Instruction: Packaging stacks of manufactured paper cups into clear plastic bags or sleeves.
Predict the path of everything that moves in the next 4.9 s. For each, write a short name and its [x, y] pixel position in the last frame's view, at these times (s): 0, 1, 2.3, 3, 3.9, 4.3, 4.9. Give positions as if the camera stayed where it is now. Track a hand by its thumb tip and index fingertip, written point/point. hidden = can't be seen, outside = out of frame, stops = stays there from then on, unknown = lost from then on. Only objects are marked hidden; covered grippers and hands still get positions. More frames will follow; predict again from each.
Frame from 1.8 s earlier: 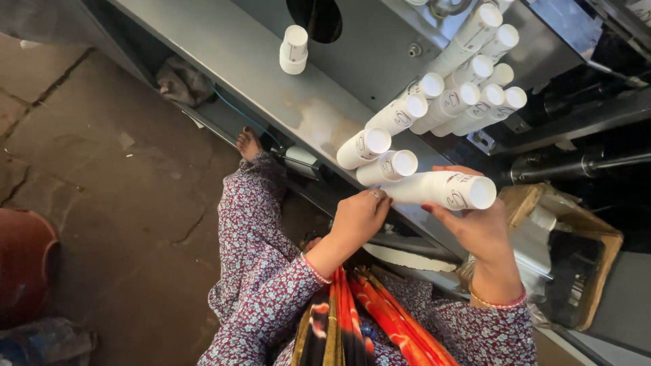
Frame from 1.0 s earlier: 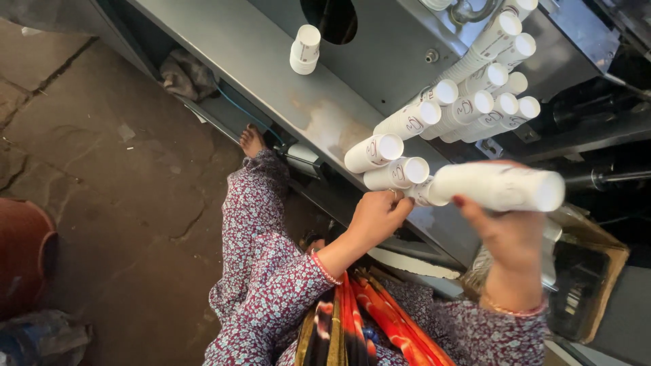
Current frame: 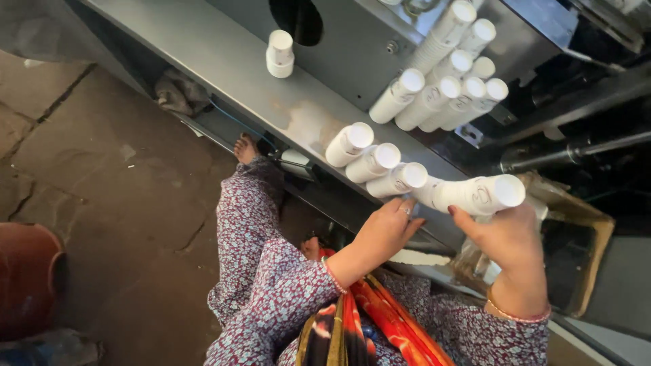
stack of white paper cups: [458, 194] [438, 200] [438, 175] stops
stack of white paper cups: [397, 96] [397, 96] [396, 89] [459, 211] [412, 186] [397, 181] [397, 181]
stack of white paper cups: hidden hidden hidden hidden hidden [550, 176] [478, 154]
left hand: [421, 224]/[414, 207] [397, 210]/[389, 214] [403, 218]/[386, 220] [407, 201]/[400, 198] [395, 199]/[386, 208] [398, 213]/[382, 223] [403, 232]/[386, 239]
right hand: [453, 210]/[469, 191] [427, 214]/[448, 189] [398, 99]/[420, 66] [462, 226]/[479, 202] [407, 201]/[427, 172] [483, 182]/[509, 164] [518, 204]/[516, 202]

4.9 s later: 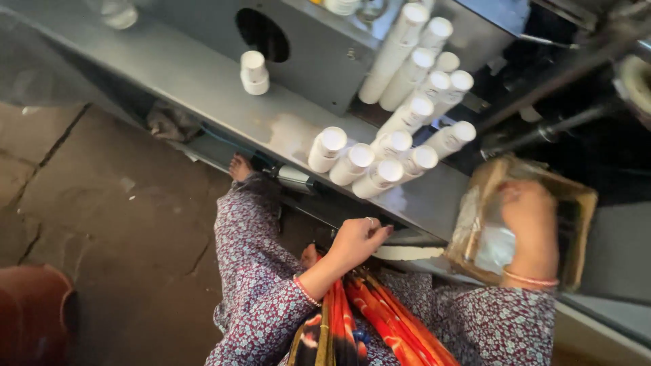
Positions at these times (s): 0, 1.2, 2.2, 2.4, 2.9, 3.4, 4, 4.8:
stack of white paper cups: [377, 179] [377, 179] [377, 179] [377, 197] [360, 205] [381, 267] [406, 308] hidden
clear plastic sleeve: hidden [463, 277] [417, 214] [397, 228] [402, 203] [380, 273] [414, 291] hidden
left hand: [391, 230]/[376, 238] [412, 233]/[423, 224] [372, 192]/[377, 189] [358, 188]/[360, 189] [344, 201]/[345, 197] [398, 226]/[394, 215] [417, 271]/[429, 258] [414, 236]/[411, 238]
right hand: [503, 187]/[501, 186] [428, 246]/[418, 231] [407, 180]/[407, 175] [398, 182]/[397, 178] [374, 212]/[377, 202] [440, 253]/[440, 251] [435, 278]/[429, 270] [553, 312]/[556, 305]

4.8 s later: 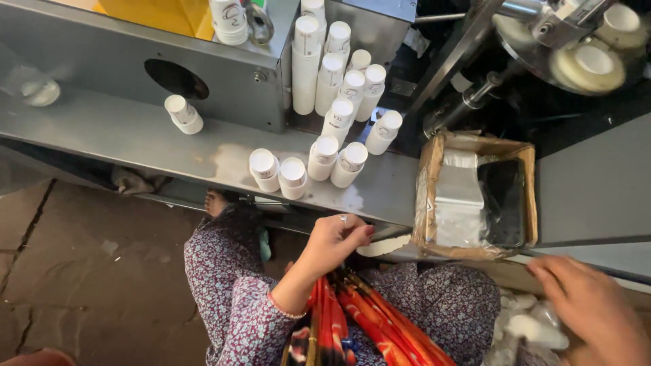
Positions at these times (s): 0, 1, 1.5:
clear plastic sleeve: hidden [443, 224] [365, 257]
left hand: [369, 233]/[369, 235] [405, 219]/[407, 214] [354, 224]/[349, 231]
right hand: [530, 272]/[532, 265] [452, 240]/[456, 236] [367, 206]/[373, 197]

